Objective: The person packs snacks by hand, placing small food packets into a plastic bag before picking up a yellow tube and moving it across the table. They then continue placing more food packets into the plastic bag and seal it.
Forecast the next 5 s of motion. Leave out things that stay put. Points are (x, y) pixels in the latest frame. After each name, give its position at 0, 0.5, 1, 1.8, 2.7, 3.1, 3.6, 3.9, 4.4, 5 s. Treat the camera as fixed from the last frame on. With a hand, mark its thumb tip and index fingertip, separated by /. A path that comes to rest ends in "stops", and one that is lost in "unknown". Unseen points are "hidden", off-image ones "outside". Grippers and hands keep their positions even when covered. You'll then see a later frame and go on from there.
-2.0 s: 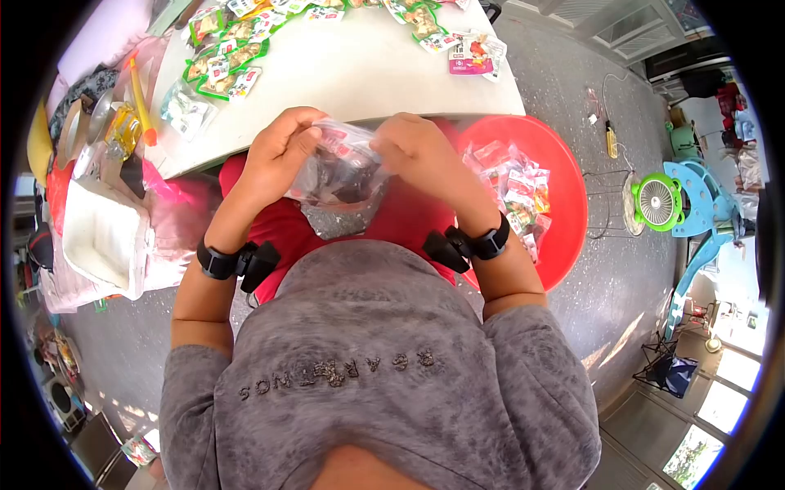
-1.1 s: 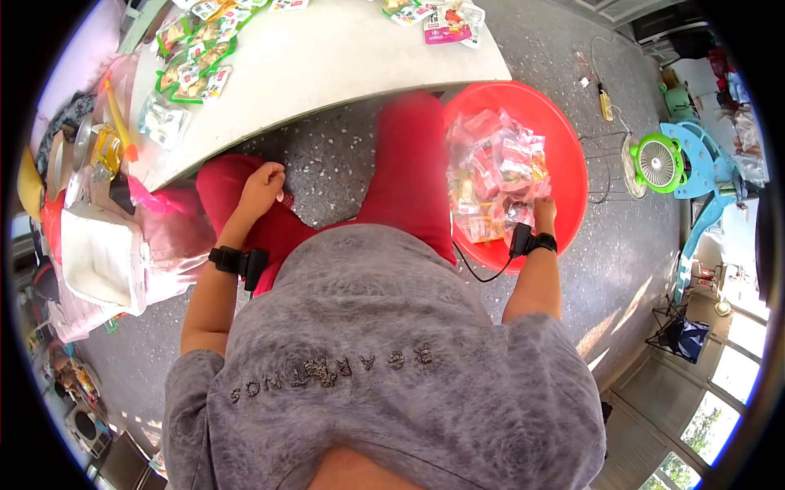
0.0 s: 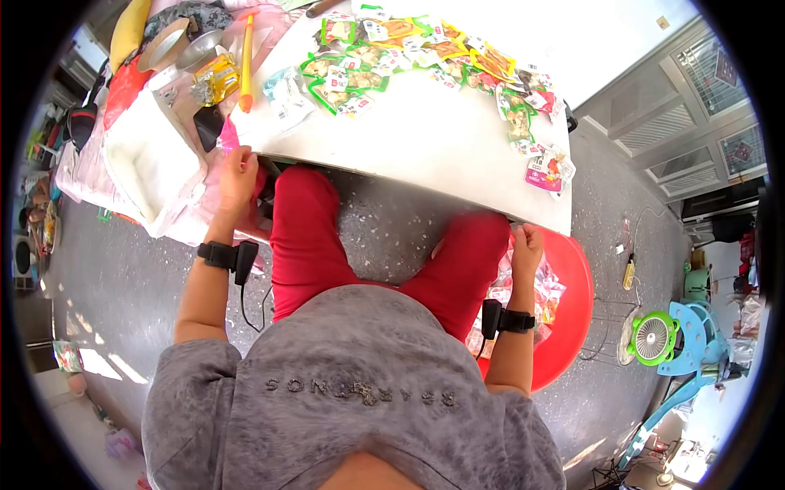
clear zip plastic bag: hidden hidden hidden (316, 134) (398, 149) (416, 155) (430, 147) (434, 150) (433, 132) (418, 130)
left hand: (253, 157)/(249, 150) (177, 179)/(171, 179) (166, 171)/(164, 173) (295, 105)/(298, 103) (348, 129)/(346, 127) (416, 169)/(410, 165) (437, 169)/(427, 166) (431, 164)/(425, 164) (431, 156)/(426, 145) (429, 171)/(428, 170)
right hand: (518, 231)/(520, 228) (485, 220)/(489, 214) unknown

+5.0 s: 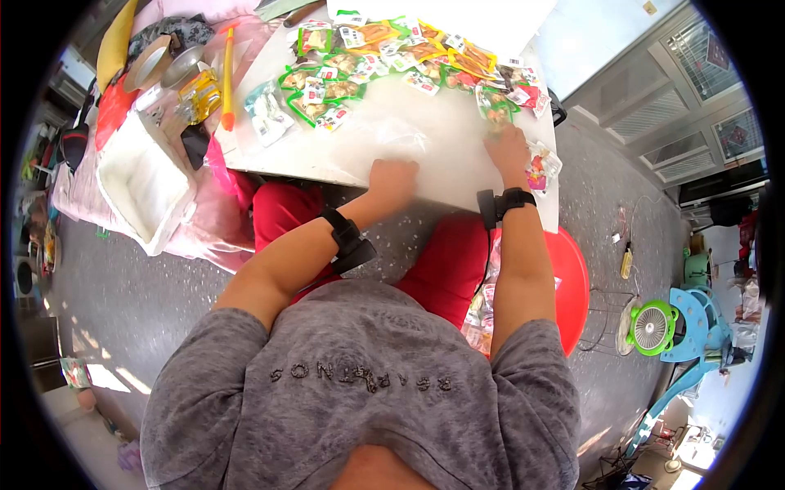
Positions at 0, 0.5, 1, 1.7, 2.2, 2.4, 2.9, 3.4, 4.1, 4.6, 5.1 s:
clear zip plastic bag: (395, 137) (400, 139) (411, 142) (420, 144) (419, 145) (417, 144) (423, 147) (425, 150) (426, 147) (425, 139) (425, 147)
green-edged snack packet: (498, 119) (496, 116) (469, 188) (451, 176) (445, 176) (443, 179) (452, 179) (437, 171) (433, 161) (424, 132) (418, 128)
left hand: (408, 178)/(408, 176) (411, 171)/(413, 169) (422, 169)/(420, 169) (423, 177)/(424, 174) (419, 184)/(419, 180) (415, 184)/(415, 178) (428, 183)/(433, 175) (418, 185)/(423, 173) (413, 187)/(416, 180) (420, 187)/(428, 177) (339, 138)/(335, 120)
right hand: (490, 141)/(507, 129) (500, 136)/(501, 135) (496, 177)/(495, 177) (471, 167)/(471, 167) (460, 165)/(458, 165) (467, 167)/(464, 165) (463, 180)/(455, 165) (451, 178)/(445, 162) (443, 184)/(442, 181) (430, 161)/(422, 160) (461, 178)/(463, 173)

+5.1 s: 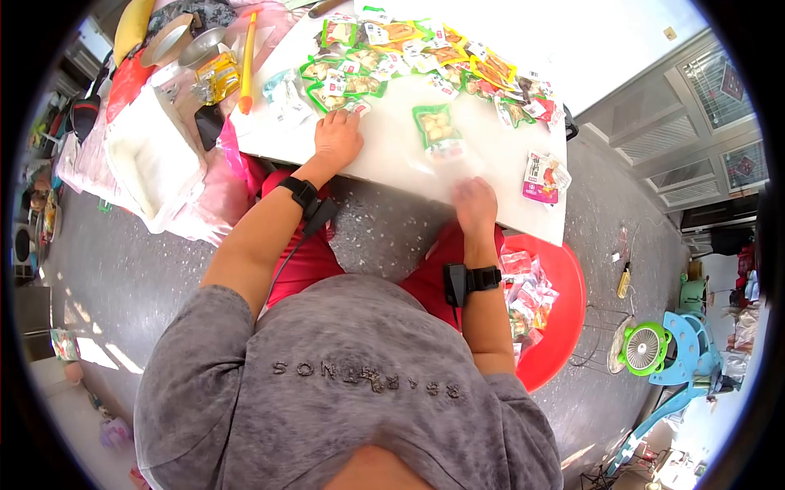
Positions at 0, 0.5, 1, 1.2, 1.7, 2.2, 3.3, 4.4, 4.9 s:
clear zip plastic bag: (442, 149) (444, 152) (447, 151) (450, 149) (442, 152) (448, 154) (438, 163) (445, 162) (452, 167)
green-edged snack packet: (438, 131) (438, 131) (438, 131) (438, 131) (438, 131) (438, 131) (436, 132) (454, 142) (454, 142)
green-edged snack packet: (334, 99) (339, 104) (412, 140) (429, 156) (508, 197) (485, 206) (430, 161) (431, 152) (431, 152)
green-edged snack packet: (357, 86) (357, 86) (357, 86) (357, 86) (357, 86) (357, 86) (357, 86) (437, 202) (453, 224)
left hand: (356, 132)/(354, 114) (353, 118)/(352, 112) (378, 119)/(384, 121) (391, 130)/(397, 133) (442, 197)/(439, 180) (448, 182)/(443, 181) (417, 144)/(416, 127) (412, 180)/(426, 176) (435, 204)/(439, 200)
right hand: (474, 183)/(476, 178) (474, 187)/(477, 182) (446, 180)/(447, 170) (451, 175)/(443, 160) (517, 217)/(518, 208) (494, 224)/(494, 214) (469, 181)/(467, 176) (479, 195)/(471, 185) (467, 223)/(464, 211)

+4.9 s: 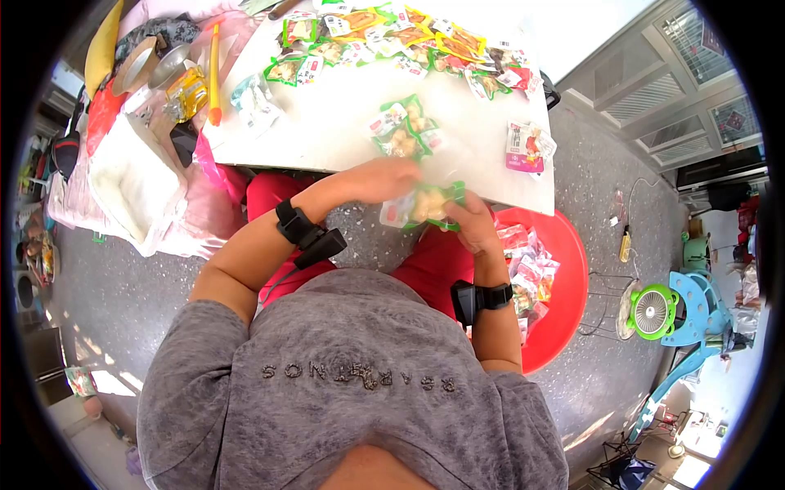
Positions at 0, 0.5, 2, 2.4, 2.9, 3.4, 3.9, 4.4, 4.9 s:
clear zip plastic bag: (422, 147) (421, 150) (422, 150) (420, 142) (421, 142) (417, 139) (413, 133) stops
green-edged snack packet: (423, 206) (423, 220) (462, 213) (482, 207) (453, 193) (436, 154) (422, 129) (418, 120) (416, 121)
left hand: (410, 187)/(415, 183) (428, 202)/(417, 204) (473, 207)/(473, 197) (437, 183)/(436, 172) (434, 176)/(429, 173) (433, 174)/(435, 166) (433, 174)/(435, 168) (431, 175)/(431, 171) (409, 187)/(424, 166)
right hand: (446, 203)/(442, 191) (447, 214)/(442, 200) (469, 218)/(466, 207) (491, 206)/(484, 200) (462, 190)/(455, 188) (445, 164)/(438, 154) (439, 153)/(434, 141) (444, 138)/(424, 137) (452, 165)/(447, 158)

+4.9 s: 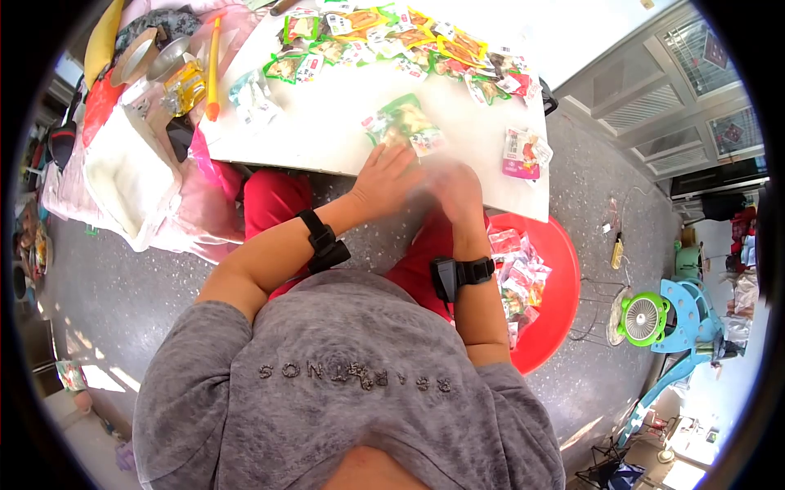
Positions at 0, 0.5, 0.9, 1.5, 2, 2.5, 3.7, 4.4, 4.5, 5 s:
clear zip plastic bag: (412, 137) (433, 131) (388, 198) (538, 274) (517, 293) (497, 287) stops
yellow tube with orange ends: (213, 70) (213, 70) (213, 70) (213, 70) (213, 70) (213, 70) (213, 70) (210, 67) (211, 64) (215, 104)
left hand: (406, 190)/(422, 170) (405, 127)/(413, 119) (387, 153)/(396, 156) (363, 184)/(367, 189) (332, 217)/(333, 219) (328, 216)/(330, 216) (150, 198)/(148, 200) (222, 104)/(208, 100) (221, 102)/(209, 98) (260, 150)/(257, 143)
right hand: (449, 170)/(445, 162) (447, 164)/(477, 126) (406, 208)/(413, 184) (538, 257)/(533, 255) (537, 289)/(536, 292) (532, 275)/(532, 274) (456, 208)/(458, 204) (451, 207)/(452, 204) (452, 208)/(454, 205) (395, 189)/(398, 180)

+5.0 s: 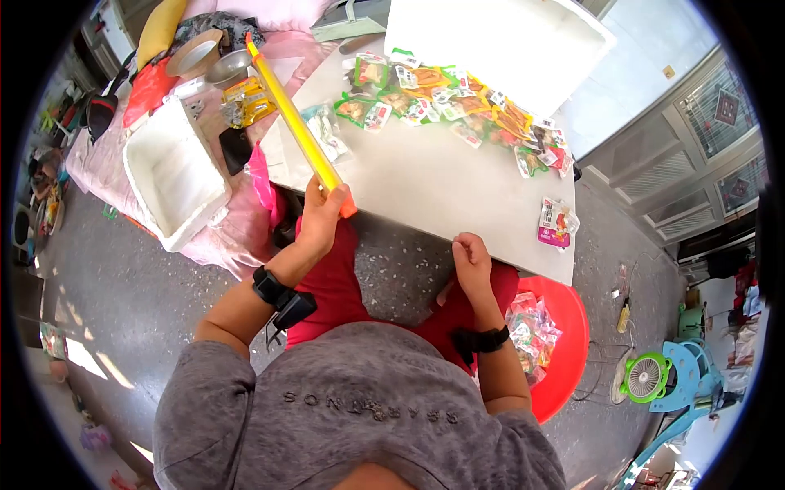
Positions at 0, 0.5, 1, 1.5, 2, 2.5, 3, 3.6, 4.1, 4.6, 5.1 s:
yellow tube with orange ends: (298, 127) (389, 157) (443, 155) (451, 205) (439, 161) (474, 190) (498, 203) (535, 210) (557, 242) (539, 264) (539, 275)
green-edged snack packet: (405, 103) (405, 103) (405, 103) (390, 124) (391, 138) stops
orange snack packet: hidden hidden hidden hidden hidden hidden (474, 108) (460, 124) stops
green-edged snack packet: (529, 160) (529, 160) (529, 160) (529, 160) (529, 160) (529, 160) (529, 160) (529, 160) (529, 160) (523, 183) (522, 185)
left hand: (343, 186)/(338, 178) (391, 290)/(385, 248) (341, 230)/(343, 220) (343, 230)/(345, 222) (347, 229)/(348, 220) (351, 230)/(352, 221) stops
right hand: (456, 245)/(459, 237) (382, 228)/(391, 205) (446, 214)/(457, 192) (468, 290)/(475, 261) (453, 221)/(459, 196) (482, 273)/(493, 246) (499, 271)/(510, 247) (523, 297)/(537, 272) (538, 291)/(548, 277) (510, 345)/(528, 325) (515, 347)/(532, 329)

